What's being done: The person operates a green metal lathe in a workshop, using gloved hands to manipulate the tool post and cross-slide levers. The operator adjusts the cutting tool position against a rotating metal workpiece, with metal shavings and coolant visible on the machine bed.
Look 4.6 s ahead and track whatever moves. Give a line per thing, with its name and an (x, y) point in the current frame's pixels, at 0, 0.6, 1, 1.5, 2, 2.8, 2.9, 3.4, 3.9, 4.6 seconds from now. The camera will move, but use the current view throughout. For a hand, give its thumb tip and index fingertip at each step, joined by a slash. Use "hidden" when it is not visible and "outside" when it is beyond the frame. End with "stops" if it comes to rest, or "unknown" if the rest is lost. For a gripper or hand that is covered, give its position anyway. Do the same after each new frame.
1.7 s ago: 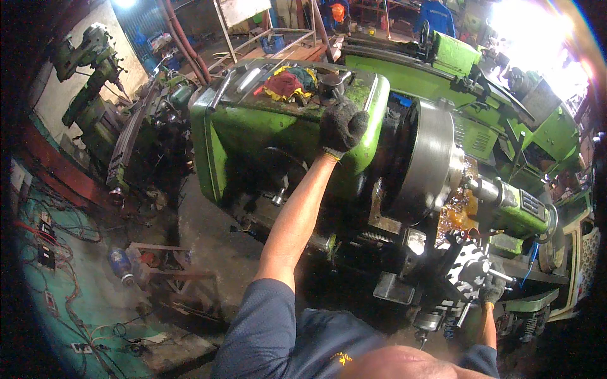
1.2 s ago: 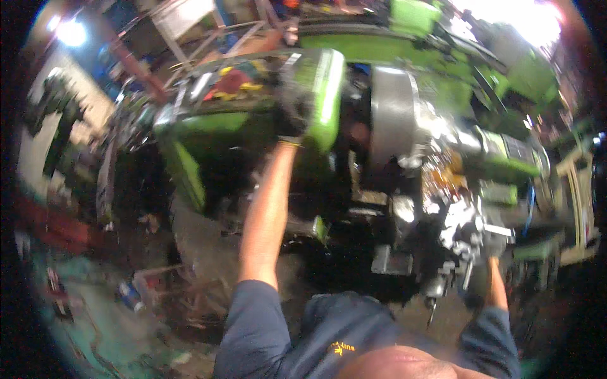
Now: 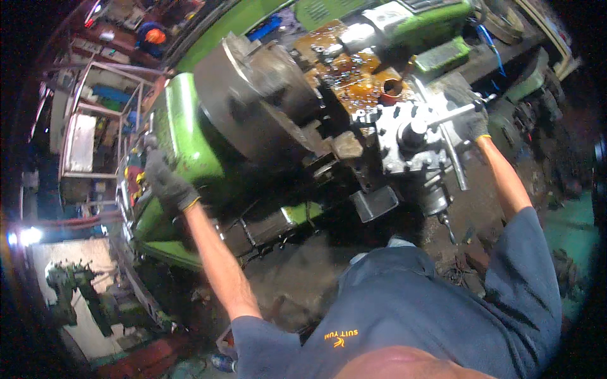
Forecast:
thin bent spindle control lever: (311, 220) (311, 220) (309, 215) (307, 211) stops
left hand: (160, 162)/(158, 152) (308, 232)/(305, 233) (304, 219)/(310, 220) (307, 213)/(308, 218) stops

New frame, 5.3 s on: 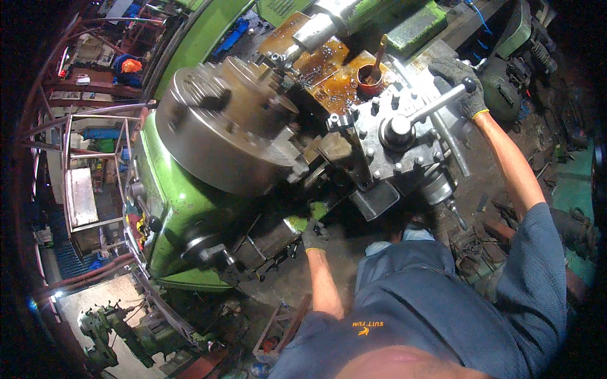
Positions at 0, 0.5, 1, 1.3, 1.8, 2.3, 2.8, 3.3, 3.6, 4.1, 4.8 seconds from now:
thin bent spindle control lever: (309, 215) (309, 216) (318, 221) (324, 222) (328, 222) hidden hidden hidden (333, 226) stops
left hand: (313, 218)/(314, 223) (316, 219)/(316, 223) (331, 229)/(333, 233) (343, 226)/(345, 230) (342, 229)/(338, 232) (375, 151)/(356, 145) (374, 108)/(376, 97) (379, 110)/(380, 96) (389, 102)/(384, 92) (393, 100)/(388, 92) (368, 121)/(358, 115)
right hand: (442, 79)/(436, 69) (442, 80)/(436, 69) (442, 81)/(438, 69) (441, 80)/(436, 68) (444, 79)/(436, 68) (428, 79)/(428, 68) (424, 83)/(424, 68) (425, 82)/(424, 69) (429, 82)/(427, 67) (433, 81)/(429, 68) outside

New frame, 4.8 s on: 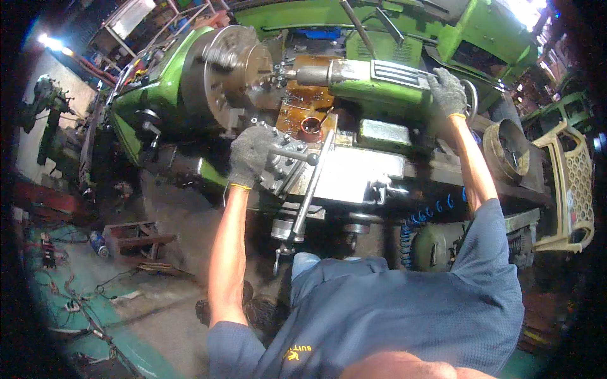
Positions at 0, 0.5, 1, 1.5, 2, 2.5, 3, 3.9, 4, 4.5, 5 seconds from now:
left hand: (268, 139)/(269, 133) (257, 136)/(259, 138) (253, 135)/(253, 140) stops
right hand: (429, 78)/(437, 71) (420, 74)/(426, 71) stops

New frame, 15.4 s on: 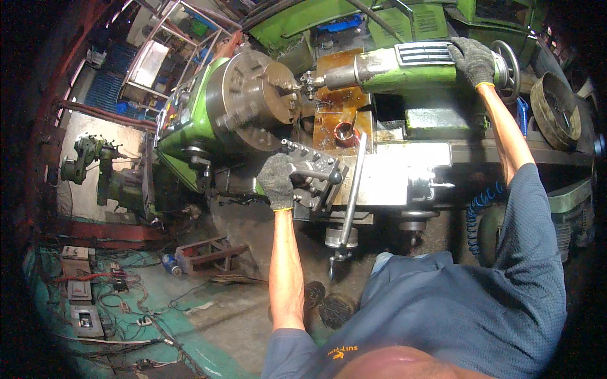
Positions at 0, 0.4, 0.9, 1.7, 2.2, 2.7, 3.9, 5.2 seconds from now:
left hand: (280, 158)/(287, 162) (284, 161)/(288, 161) (279, 158)/(286, 162) (287, 158)/(289, 159) (283, 149)/(289, 154) (284, 149)/(290, 151) (289, 160)/(295, 159) (363, 204)/(354, 201)
right hand: (452, 46)/(456, 40) (453, 47)/(457, 40) (451, 47)/(456, 40) (454, 46)/(458, 39) (451, 45)/(455, 37) (462, 52)/(465, 37) (509, 57)/(514, 52) (524, 61)/(530, 55)

